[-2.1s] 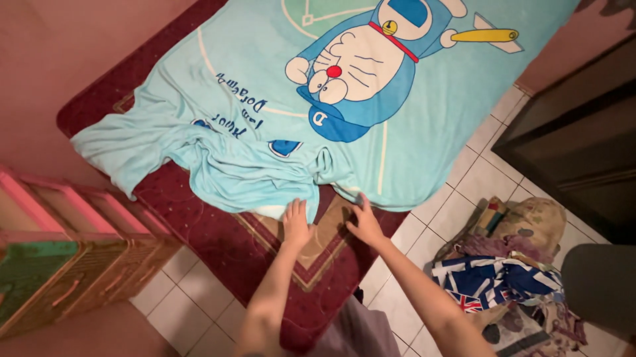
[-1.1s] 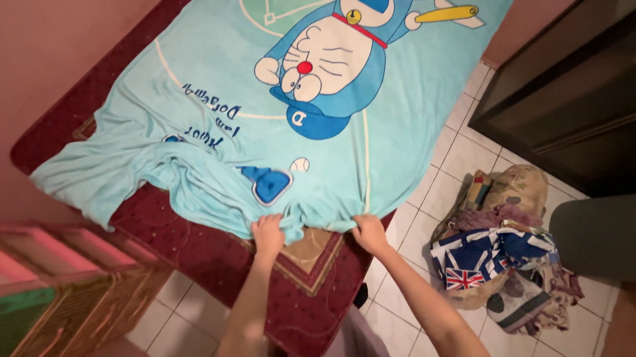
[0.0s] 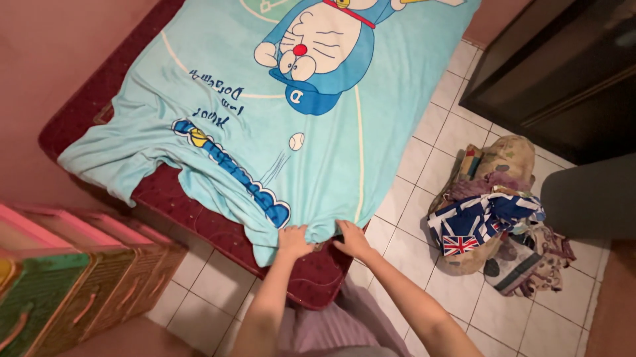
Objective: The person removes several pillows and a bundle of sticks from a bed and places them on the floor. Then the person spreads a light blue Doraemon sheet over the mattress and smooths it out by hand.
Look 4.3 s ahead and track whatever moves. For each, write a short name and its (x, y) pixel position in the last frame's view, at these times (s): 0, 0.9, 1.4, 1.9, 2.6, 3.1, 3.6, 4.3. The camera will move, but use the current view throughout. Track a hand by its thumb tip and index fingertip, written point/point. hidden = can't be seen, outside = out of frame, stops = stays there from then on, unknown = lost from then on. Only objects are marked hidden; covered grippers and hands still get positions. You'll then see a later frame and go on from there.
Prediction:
light blue Doraemon sheet: (306, 58) (309, 62) (308, 61) (297, 60) (297, 60) (283, 52) (249, 44) (251, 32)
left hand: (314, 244)/(306, 227) (324, 236)/(318, 219) (297, 224)/(292, 209) (223, 207)/(221, 192) (158, 202)/(152, 189) (155, 178)/(148, 167) (117, 151)/(102, 141) (102, 143)/(98, 138)
right hand: (334, 243)/(335, 219) (337, 235)/(333, 215) (311, 229)/(310, 213) (245, 213)/(248, 201) (186, 187)/(187, 175) (183, 149)/(183, 138) (141, 129)/(137, 113) (131, 111)/(127, 106)

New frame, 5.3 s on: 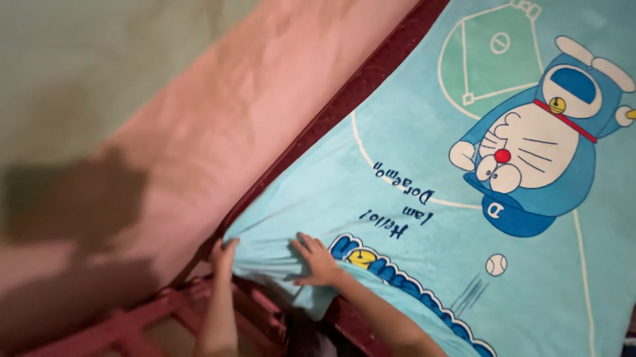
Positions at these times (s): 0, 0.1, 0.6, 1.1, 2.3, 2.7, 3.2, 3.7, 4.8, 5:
light blue Doraemon sheet: (507, 159) (503, 160) (500, 168) (518, 169) (525, 188) (528, 190) (525, 189) (535, 199) (547, 200) (561, 206)
left hand: (238, 237)/(224, 236) (236, 234)/(226, 234) (240, 255)/(223, 249) (361, 309)/(354, 271) (309, 288)/(313, 281) (318, 313)/(301, 315) (361, 336)/(361, 314) (356, 356)/(353, 347) outside outside
right hand: (295, 286)/(291, 239) (303, 286)/(295, 247) (308, 308)/(303, 260) (389, 327)/(411, 283) (427, 346)/(418, 340) outside (404, 350)/(410, 344) outside outside outside

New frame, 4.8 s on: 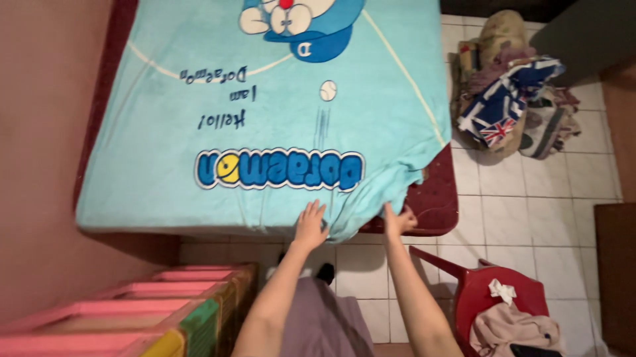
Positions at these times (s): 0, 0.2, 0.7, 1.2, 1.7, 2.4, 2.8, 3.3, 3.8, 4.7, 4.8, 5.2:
light blue Doraemon sheet: (292, 10) (297, 6) (296, 9) (294, 31) (306, 37) (304, 18) (306, 9) (315, 14) (290, 4) stops
left hand: (327, 229)/(325, 206) (328, 233)/(328, 208) (324, 233)/(322, 209) (367, 233)/(361, 217) (385, 235)/(379, 225) (394, 238)/(391, 215) (386, 234)/(386, 237) (397, 238)/(398, 228) (418, 222)/(418, 210) (401, 193)/(400, 185) (405, 185)/(402, 177) (424, 159)/(418, 151)
right hand: (386, 203)/(405, 205) (377, 193)/(383, 193) (417, 200)/(404, 199) (429, 224)/(435, 213) (454, 234)/(457, 226) (457, 237)/(458, 236) (444, 227)/(448, 226) (450, 224)/(461, 210) (438, 219)/(438, 207) (447, 214)/(443, 203) (449, 209)/(446, 198) (454, 177)/(451, 167)

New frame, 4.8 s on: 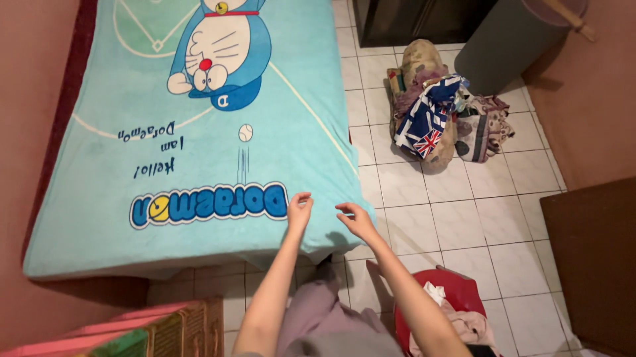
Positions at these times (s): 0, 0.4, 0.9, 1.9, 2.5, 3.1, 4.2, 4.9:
light blue Doraemon sheet: (211, 64) (211, 64) (211, 64) (211, 64) (211, 64) (198, 63) (195, 68) (197, 59)
left hand: (311, 199)/(309, 193) (323, 175)/(320, 169) (316, 159)/(312, 154) (352, 137)/(344, 137) (328, 129)/(320, 131) (337, 148)/(327, 142) (357, 138)/(341, 138) (342, 207)/(334, 219)
right hand: (337, 215)/(336, 206) (338, 187)/(337, 179) (335, 168)/(334, 159) (383, 116)/(376, 112) (352, 102)/(343, 100) (344, 110)/(326, 110) (337, 101)/(331, 102) (328, 146)/(320, 149)

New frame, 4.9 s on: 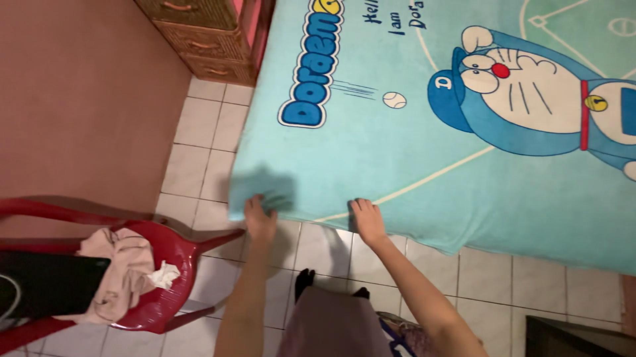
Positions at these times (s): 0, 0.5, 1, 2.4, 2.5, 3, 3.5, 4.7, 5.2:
light blue Doraemon sheet: (501, 76) (499, 77) (503, 77) (490, 84) (494, 86) (479, 84) (477, 80) (465, 70) (493, 74)
left hand: (274, 211)/(262, 196) (296, 222)/(295, 210) (395, 239)/(407, 226) (485, 278)/(492, 266) (497, 280)/(507, 268) (528, 242)/(533, 226) (521, 237)/(520, 218) (507, 255)/(485, 255) (556, 258)/(561, 230)
right hand: (354, 214)/(351, 204) (344, 235)/(349, 227) (465, 246)/(466, 247) (529, 280)/(518, 277) (543, 283)/(532, 279) (572, 260)/(563, 259) (580, 247)/(576, 250) (602, 260)/(607, 263) (606, 259)/(635, 236)

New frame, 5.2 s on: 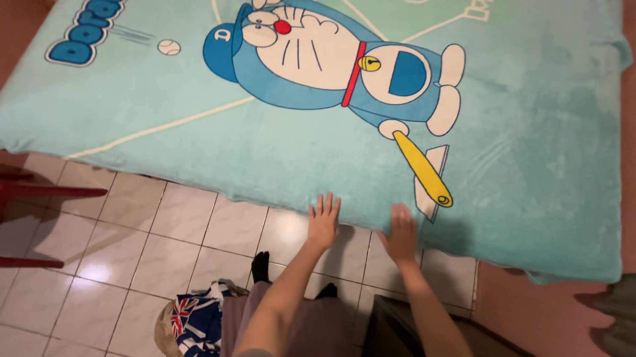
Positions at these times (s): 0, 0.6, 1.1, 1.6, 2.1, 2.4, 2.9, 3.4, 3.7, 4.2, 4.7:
light blue Doraemon sheet: (284, 34) (284, 34) (284, 34) (284, 34) (284, 34) (336, 53) (364, 71) (388, 70) (392, 57) (292, 47) (292, 47)
left hand: (336, 228)/(339, 199) (378, 241)/(383, 213) (406, 241)/(411, 217) (432, 241)/(445, 215) (455, 233)/(470, 215) (497, 242)/(513, 231) (522, 239)/(527, 237) (551, 264)/(569, 257) (568, 254)/(595, 241) (547, 200)/(559, 179) (490, 125)/(495, 102)
right hand: (377, 231)/(392, 205) (400, 236)/(425, 220) (423, 238)/(442, 227) (471, 252)/(493, 249) (519, 258)/(541, 265) (549, 268)/(571, 279) (549, 273)/(547, 278) (607, 271)/(631, 284) (603, 252)/outside (523, 208)/(545, 204) (552, 131)/(580, 117)

